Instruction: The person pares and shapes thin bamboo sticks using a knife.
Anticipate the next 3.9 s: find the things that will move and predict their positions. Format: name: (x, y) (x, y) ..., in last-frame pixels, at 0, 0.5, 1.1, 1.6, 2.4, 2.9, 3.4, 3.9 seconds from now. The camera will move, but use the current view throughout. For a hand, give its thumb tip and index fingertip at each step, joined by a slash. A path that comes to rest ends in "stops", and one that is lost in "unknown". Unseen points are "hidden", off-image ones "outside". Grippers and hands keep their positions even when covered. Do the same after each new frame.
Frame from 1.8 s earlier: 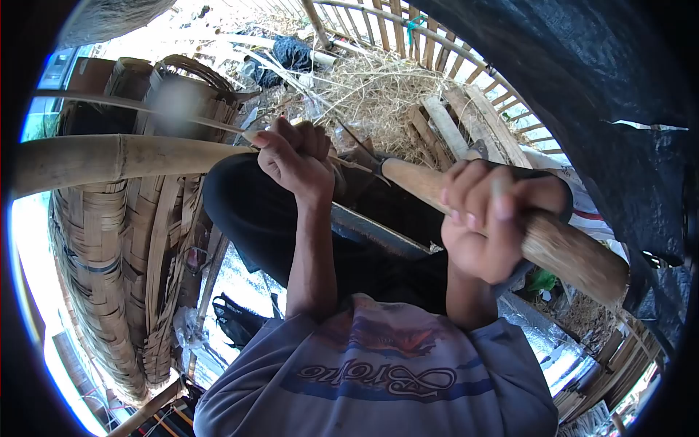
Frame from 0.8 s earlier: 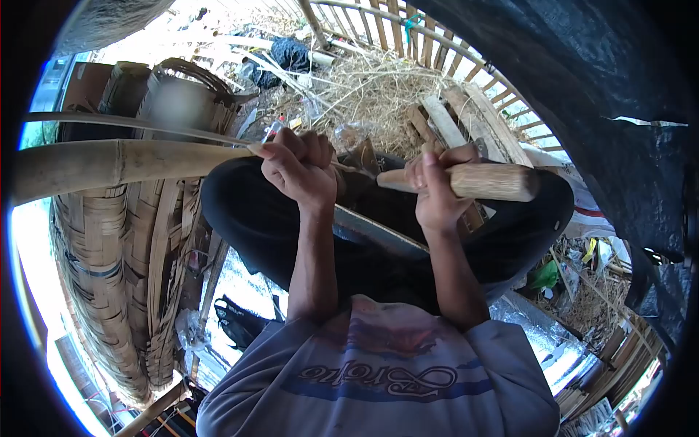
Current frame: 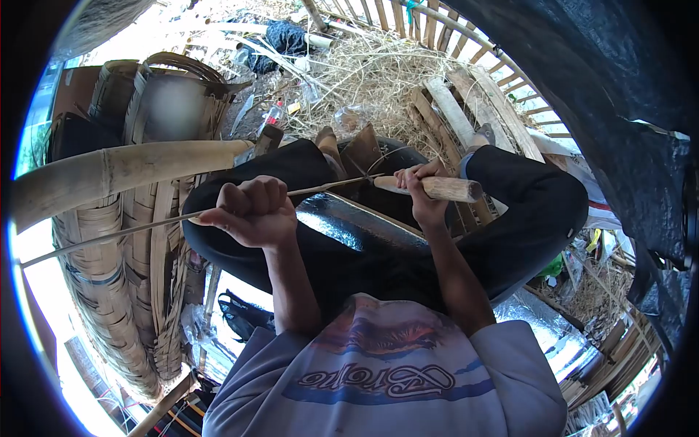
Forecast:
curved knife with wooden handle: (402, 184) (405, 194) (424, 191) (425, 201) (389, 206) (397, 199) (416, 191) (416, 173)
thin bamboo stick: (203, 214) (209, 212) (212, 215) (219, 221) (225, 218) (223, 210) (213, 193) (271, 155)
left hand: (194, 221)/(242, 212) (198, 220)/(245, 210) (199, 227)/(250, 213) (207, 232)/(255, 215) (218, 228)/(268, 211) (218, 223)/(268, 208) (211, 205)/(256, 193) (290, 144)/(314, 165)
right hand: (404, 176)/(417, 179) (397, 188)/(403, 191) (427, 169)/(435, 178) (454, 181)/(464, 188) (430, 214)/(443, 212) (418, 190)/(436, 193) (434, 166)/(451, 175) (417, 149)/(431, 156)

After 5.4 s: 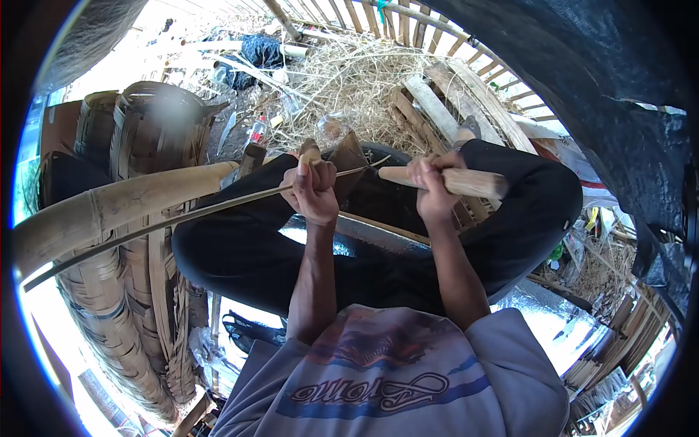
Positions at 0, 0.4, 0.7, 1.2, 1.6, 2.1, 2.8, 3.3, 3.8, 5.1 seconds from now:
curved knife with wooden handle: (411, 176) (427, 167) (425, 164) (416, 163) (407, 161) (405, 161) (433, 166) (398, 175) (393, 165) (402, 158)
thin bamboo stick: (273, 191) (260, 190) (253, 191) (242, 191) (242, 186) (242, 185) (250, 167) (248, 174) (252, 172) (257, 171)
left hand: (298, 167)/(306, 192) (278, 164)/(291, 190) (266, 166)/(282, 191) (253, 165)/(269, 190) (253, 162)/(268, 187) (256, 161)/(272, 185) (261, 158)/(289, 161) (268, 159)/(290, 169) (271, 157)/(294, 169) (266, 156)/(288, 167)
right hand: (420, 160)/(432, 166) (460, 147)/(461, 155) (458, 144)/(459, 153) (451, 146)/(451, 154) (441, 141)/(442, 149) (435, 137)/(435, 147) (458, 133)/(467, 138) (415, 151)/(430, 159) (400, 149)/(408, 157) (403, 140)/(410, 147)

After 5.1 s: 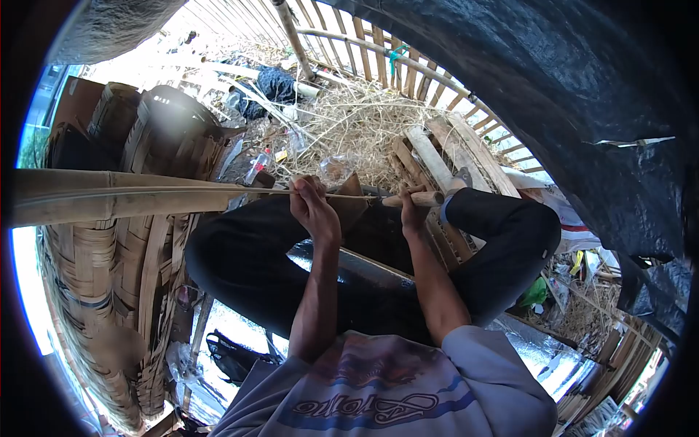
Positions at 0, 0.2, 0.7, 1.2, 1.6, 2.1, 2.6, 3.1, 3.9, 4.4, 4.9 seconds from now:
thin bamboo stick: (283, 191) (277, 193) (278, 191) (270, 191) (273, 190) (274, 189) (279, 190) (281, 189) (287, 187) (287, 180) (296, 160)
left hand: (294, 179)/(310, 193) (289, 181)/(307, 198) (292, 177)/(309, 195) (278, 182)/(297, 194) (280, 182)/(298, 191) (282, 181)/(303, 190) (288, 181)/(307, 190) (290, 179)/(306, 196) (299, 181)/(314, 194) (298, 177)/(314, 188) (312, 164)/(324, 163)
right hand: (405, 184)/(410, 191) (405, 183)/(410, 189) (404, 182)/(411, 187) (407, 178)/(413, 184) (406, 182)/(412, 189) (401, 185)/(407, 191) (404, 185)/(410, 191) (415, 179)/(418, 186) (404, 186)/(412, 190) (400, 190)/(408, 193) (424, 184)/(431, 186)

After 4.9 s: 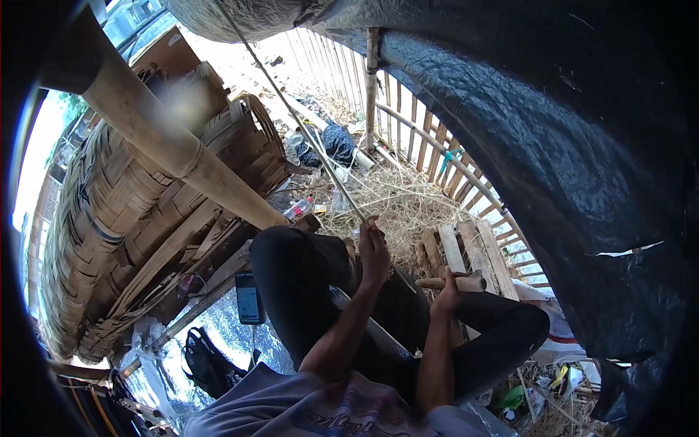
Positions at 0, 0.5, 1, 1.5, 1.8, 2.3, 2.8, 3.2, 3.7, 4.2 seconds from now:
curved knife with wooden handle: (436, 283) (478, 269) (474, 255) (470, 265) (461, 262) (439, 267) (401, 261) (392, 249) (403, 268) (423, 244)
thin bamboo stick: (360, 216) (363, 206) (341, 142) (319, 161) (325, 198) (365, 240) (367, 245) (378, 250) (380, 250) (383, 262)
left hand: (372, 225)/(381, 228) (367, 219)/(374, 211) (344, 145)/(349, 132) (320, 157)/(327, 160) (316, 209)/(318, 213) (364, 246)/(371, 248) (367, 250)/(370, 243) (375, 259)/(380, 252) (378, 258)/(382, 253) (381, 269)/(385, 262)
right hand: (448, 270)/(453, 273) (504, 270)/(509, 272) (505, 256)/(514, 243) (494, 257)/(501, 252) (484, 255)/(489, 252) (466, 301)/(481, 276) (397, 308)/(412, 302) (373, 297)/(386, 291) (384, 320)/(397, 315) (396, 284)/(409, 279)

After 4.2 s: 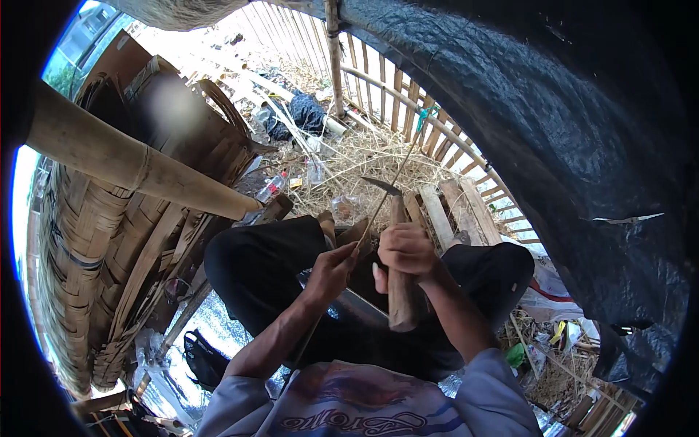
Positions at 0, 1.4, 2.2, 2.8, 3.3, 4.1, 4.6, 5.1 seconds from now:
curved knife with wooden handle: (399, 225) (406, 237) (422, 206) (433, 202) (431, 213) (418, 235) (410, 246) (409, 269)
left hand: (357, 251)/(362, 242) (356, 245)/(361, 235) (358, 248)/(364, 238) (361, 250)/(367, 242) (357, 251)/(364, 242) (348, 245)/(360, 242) (350, 239)/(362, 245) (347, 232)/(355, 242)
right hand: (373, 273)/(386, 268) (390, 288)/(400, 285) (405, 246)/(417, 241) (411, 241)/(423, 236) (414, 254)/(426, 249) (419, 282)/(431, 274) (409, 308)/(423, 304) (422, 337)/(436, 328)

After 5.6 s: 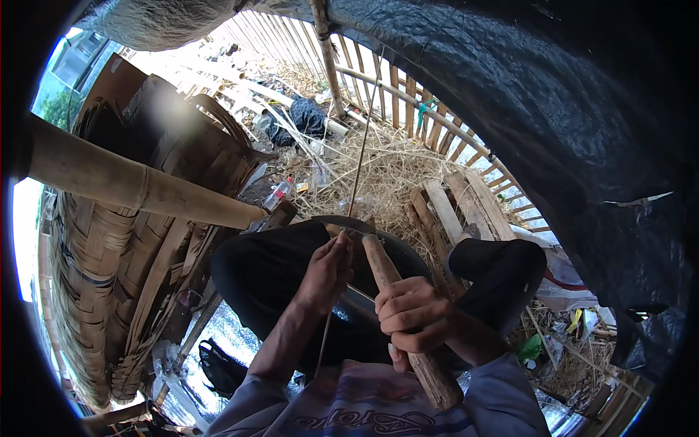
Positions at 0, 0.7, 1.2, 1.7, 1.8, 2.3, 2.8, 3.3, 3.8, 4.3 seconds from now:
curved knife with wooden handle: (388, 275) (417, 234) (397, 270) (392, 266) (397, 246) (399, 257) (403, 236) (396, 261) (411, 232) (418, 240)
thin bamboo stick: (346, 233) (363, 249) (354, 239) (349, 235) (360, 243) (357, 246) (356, 255) (357, 254) (364, 260) (361, 260)
left hand: (341, 235)/(349, 245) (359, 248)/(365, 260) (351, 240)/(360, 250) (346, 237)/(356, 249) (353, 245)/(362, 257) (353, 248)/(361, 262) (354, 259)/(359, 275) (355, 259)/(360, 273) (362, 264)/(366, 279) (359, 264)/(363, 279)
right hand: (383, 360)/(401, 340) (389, 292)/(408, 285) (387, 346)/(405, 336) (383, 347)/(401, 330) (374, 323)/(392, 309) (391, 322)/(403, 319) (392, 291)/(403, 289) (381, 327)/(393, 322) (397, 287)/(406, 284) (401, 309)/(419, 297)

